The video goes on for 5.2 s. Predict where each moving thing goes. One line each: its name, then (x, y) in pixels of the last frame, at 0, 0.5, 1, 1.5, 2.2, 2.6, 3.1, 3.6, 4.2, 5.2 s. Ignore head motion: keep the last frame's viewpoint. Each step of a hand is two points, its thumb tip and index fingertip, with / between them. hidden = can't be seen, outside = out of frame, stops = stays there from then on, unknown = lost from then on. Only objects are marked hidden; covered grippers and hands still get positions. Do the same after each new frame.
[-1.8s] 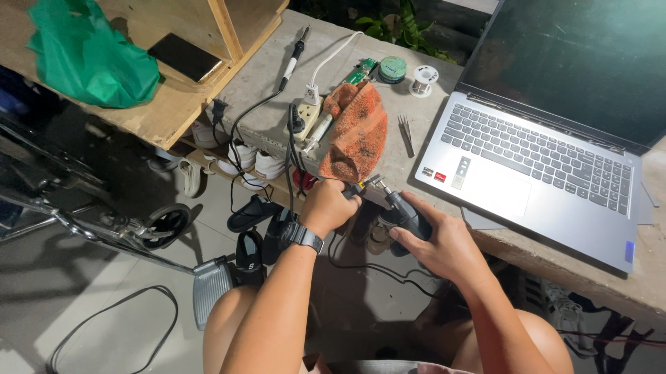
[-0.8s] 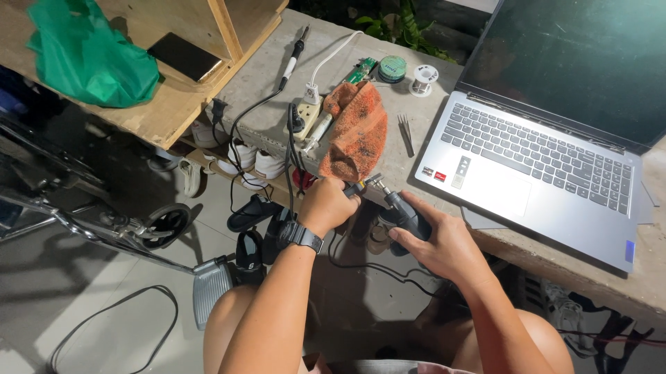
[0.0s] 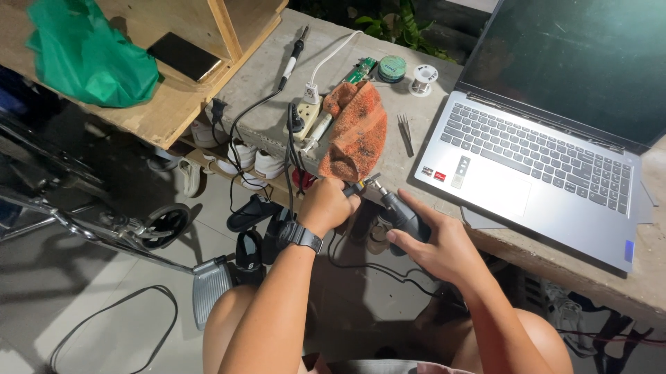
black rotary tool: (407, 218) (430, 208) (439, 205) (440, 210) (441, 212) (442, 203) (420, 208) (424, 211) (424, 215) (410, 216)
yellow and black pliers: (353, 189) (358, 192) (362, 197) (395, 224) (391, 230) (385, 219) (367, 199) (363, 179) stops
left hand: (353, 197)/(345, 204) (360, 201)/(345, 198) (360, 185)/(374, 204) (391, 209)/(408, 236) (389, 215)/(406, 248) (378, 203)/(400, 229) (361, 182)/(388, 200) (363, 184)/(367, 184) (355, 182)/(347, 191) (350, 176)/(338, 187)
right hand: (391, 235)/(403, 192) (411, 223)/(429, 184) (415, 215)/(436, 179) (411, 218)/(422, 192) (411, 221)/(424, 192) (411, 206)/(430, 189) (399, 223)/(422, 199) (401, 221)/(425, 198) (402, 230)/(428, 198) (388, 227)/(413, 192)

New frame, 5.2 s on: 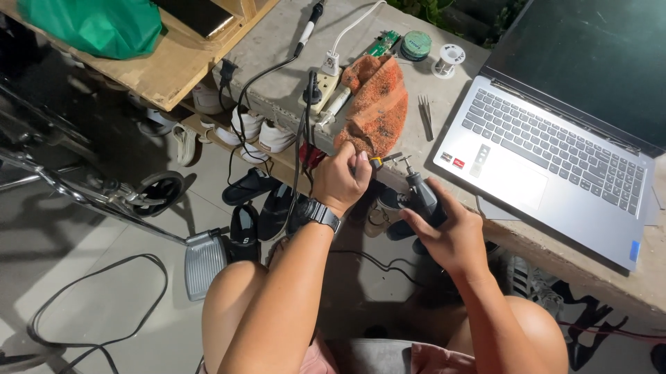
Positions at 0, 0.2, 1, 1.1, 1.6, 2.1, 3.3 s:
left hand: (365, 156)/(351, 166) (365, 155)/(352, 166) (361, 154)/(350, 169) (360, 154)/(350, 170) (358, 153)/(348, 170) (353, 153)/(348, 170) (349, 152)/(345, 177)

